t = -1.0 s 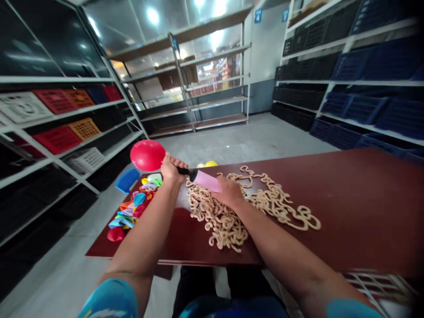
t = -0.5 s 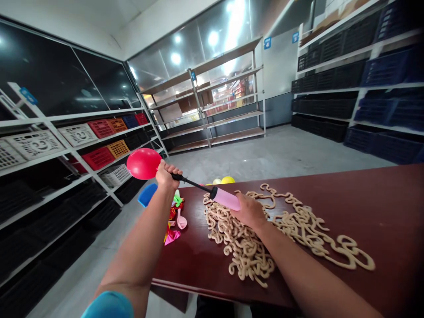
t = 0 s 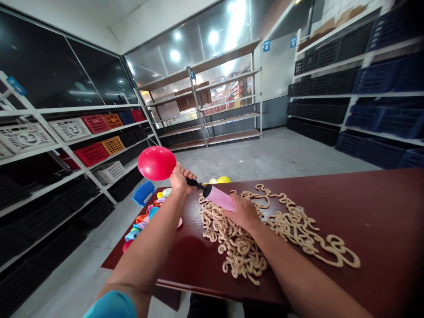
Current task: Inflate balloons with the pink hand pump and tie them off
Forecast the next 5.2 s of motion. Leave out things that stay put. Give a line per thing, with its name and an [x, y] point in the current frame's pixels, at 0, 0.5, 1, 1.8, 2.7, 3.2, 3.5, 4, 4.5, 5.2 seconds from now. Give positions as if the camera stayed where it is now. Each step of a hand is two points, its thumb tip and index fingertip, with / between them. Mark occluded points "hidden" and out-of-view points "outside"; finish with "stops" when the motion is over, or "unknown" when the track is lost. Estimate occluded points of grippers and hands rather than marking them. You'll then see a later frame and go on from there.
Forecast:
red Hello Kitty balloon: [157, 163] [137, 162] [147, 164] [160, 175] [162, 175] [123, 163] [153, 179] [126, 170] [157, 184] [126, 191]
pink hand pump: [218, 196] [220, 198] [218, 198] [220, 201] [224, 198] [227, 191] [231, 193] stops
left hand: [180, 161]/[180, 175] [162, 156]/[163, 170] [174, 163]/[175, 176] [183, 171]/[186, 185] [186, 170]/[189, 184] [158, 159]/[161, 171] [182, 172]/[187, 185] [162, 163]/[167, 176] [186, 178]/[191, 189] [158, 176]/[165, 188]
right hand: [226, 208]/[231, 199] [227, 208]/[230, 200] [224, 210]/[229, 202] [225, 211]/[229, 201] [230, 207]/[233, 196] [238, 199]/[240, 192] [240, 199]/[241, 192] [239, 200]/[239, 191] stops

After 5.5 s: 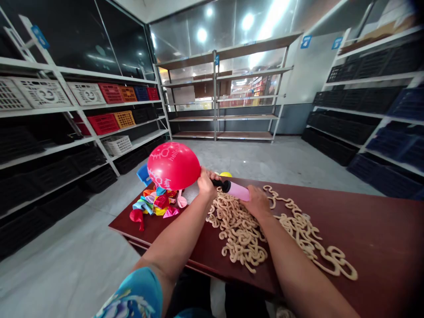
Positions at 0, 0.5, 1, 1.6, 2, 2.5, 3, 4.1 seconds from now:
red Hello Kitty balloon: [174, 166] [136, 148] [140, 149] [145, 151] [167, 159] [141, 155] [162, 159] [148, 157]
left hand: [201, 164]/[206, 176] [171, 148]/[176, 161] unknown

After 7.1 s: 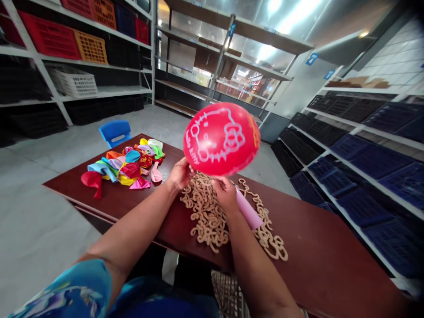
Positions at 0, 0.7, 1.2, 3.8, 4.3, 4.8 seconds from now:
red Hello Kitty balloon: hidden [204, 137] [202, 139] [205, 144] [209, 150] [199, 148]
right hand: [214, 183]/[212, 177] [206, 165]/[205, 166] [213, 161]/[211, 161] [202, 171]/[202, 174] [204, 172]/[201, 171] [203, 172]/[204, 176]

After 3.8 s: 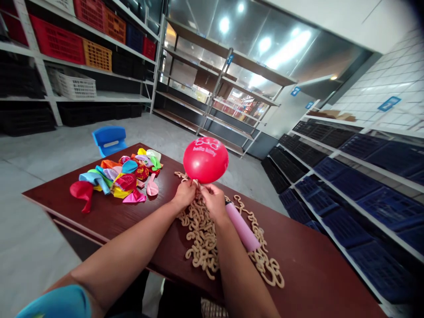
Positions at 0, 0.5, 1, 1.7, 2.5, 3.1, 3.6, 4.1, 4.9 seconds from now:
red Hello Kitty balloon: [206, 160] [209, 166] [199, 163] [208, 158] [202, 162] [195, 168] [207, 156] [221, 151] hidden
beige elastic tie: [197, 184] [199, 185] [201, 187] [204, 187] [206, 190] [214, 201] [210, 181] hidden hidden
left hand: [197, 181]/[198, 188] [197, 182]/[198, 189] [201, 188]/[200, 193] [200, 186]/[201, 191] [204, 188]/[202, 196] [213, 197]/[206, 205] [208, 182]/[206, 191] [218, 162]/[213, 172] [134, 174]/[125, 176]
right hand: [202, 187]/[200, 189] [204, 189]/[201, 187] [203, 188]/[203, 192] [209, 185]/[205, 186] [212, 185]/[210, 186] [217, 184]/[214, 187] [218, 184]/[215, 183] [213, 186]/[214, 181] [209, 188]/[209, 181]

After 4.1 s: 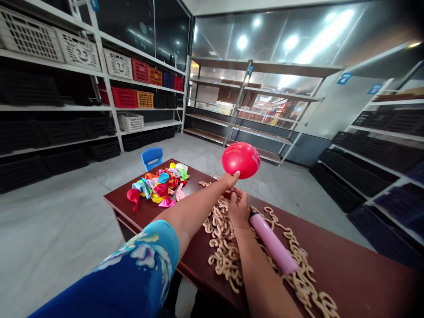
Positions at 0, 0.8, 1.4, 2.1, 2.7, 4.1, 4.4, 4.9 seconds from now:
pink hand pump: [270, 240] [270, 240] [270, 240] [270, 240] [285, 255] [225, 203] [224, 202] [229, 202]
red balloon with white lettering: [161, 189] [162, 190] [204, 189] [228, 187] [196, 178] [191, 177] [194, 179] [195, 181]
left hand: [239, 171]/[236, 181] [166, 183]/[160, 185] [203, 180]/[201, 182] [223, 184]/[226, 203] [204, 176]/[205, 174] [206, 177]/[199, 172] [205, 177]/[204, 175] [202, 175]/[208, 175]
right hand: [235, 194]/[236, 190] [230, 196]/[230, 190] [222, 196]/[218, 189] [226, 193]/[225, 191] [244, 201]/[247, 199] [226, 211]/[230, 203] [225, 209]/[228, 196] [227, 209]/[229, 194]

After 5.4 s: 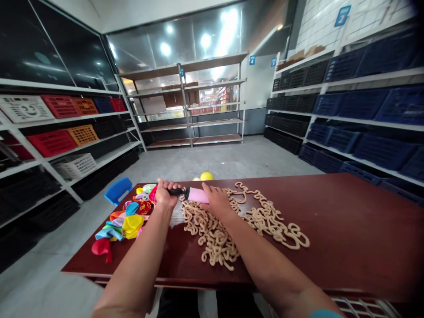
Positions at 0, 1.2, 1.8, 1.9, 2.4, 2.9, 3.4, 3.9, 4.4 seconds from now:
pink hand pump: [197, 195] [203, 190] stops
red balloon with white lettering: [154, 193] [147, 173] [124, 166] [135, 171] [108, 155] [145, 172] [102, 152] [145, 167] [98, 155]
left hand: [160, 178]/[166, 188] [167, 164]/[171, 176] [154, 162]/[155, 171] [163, 166]/[164, 175] [145, 154]/[143, 163] [169, 167]/[172, 177] [142, 152]/[142, 161] [172, 165]/[174, 176] [141, 157]/[138, 164]
right hand: [202, 204]/[203, 185] [205, 198]/[212, 191] [208, 198]/[213, 191] stops

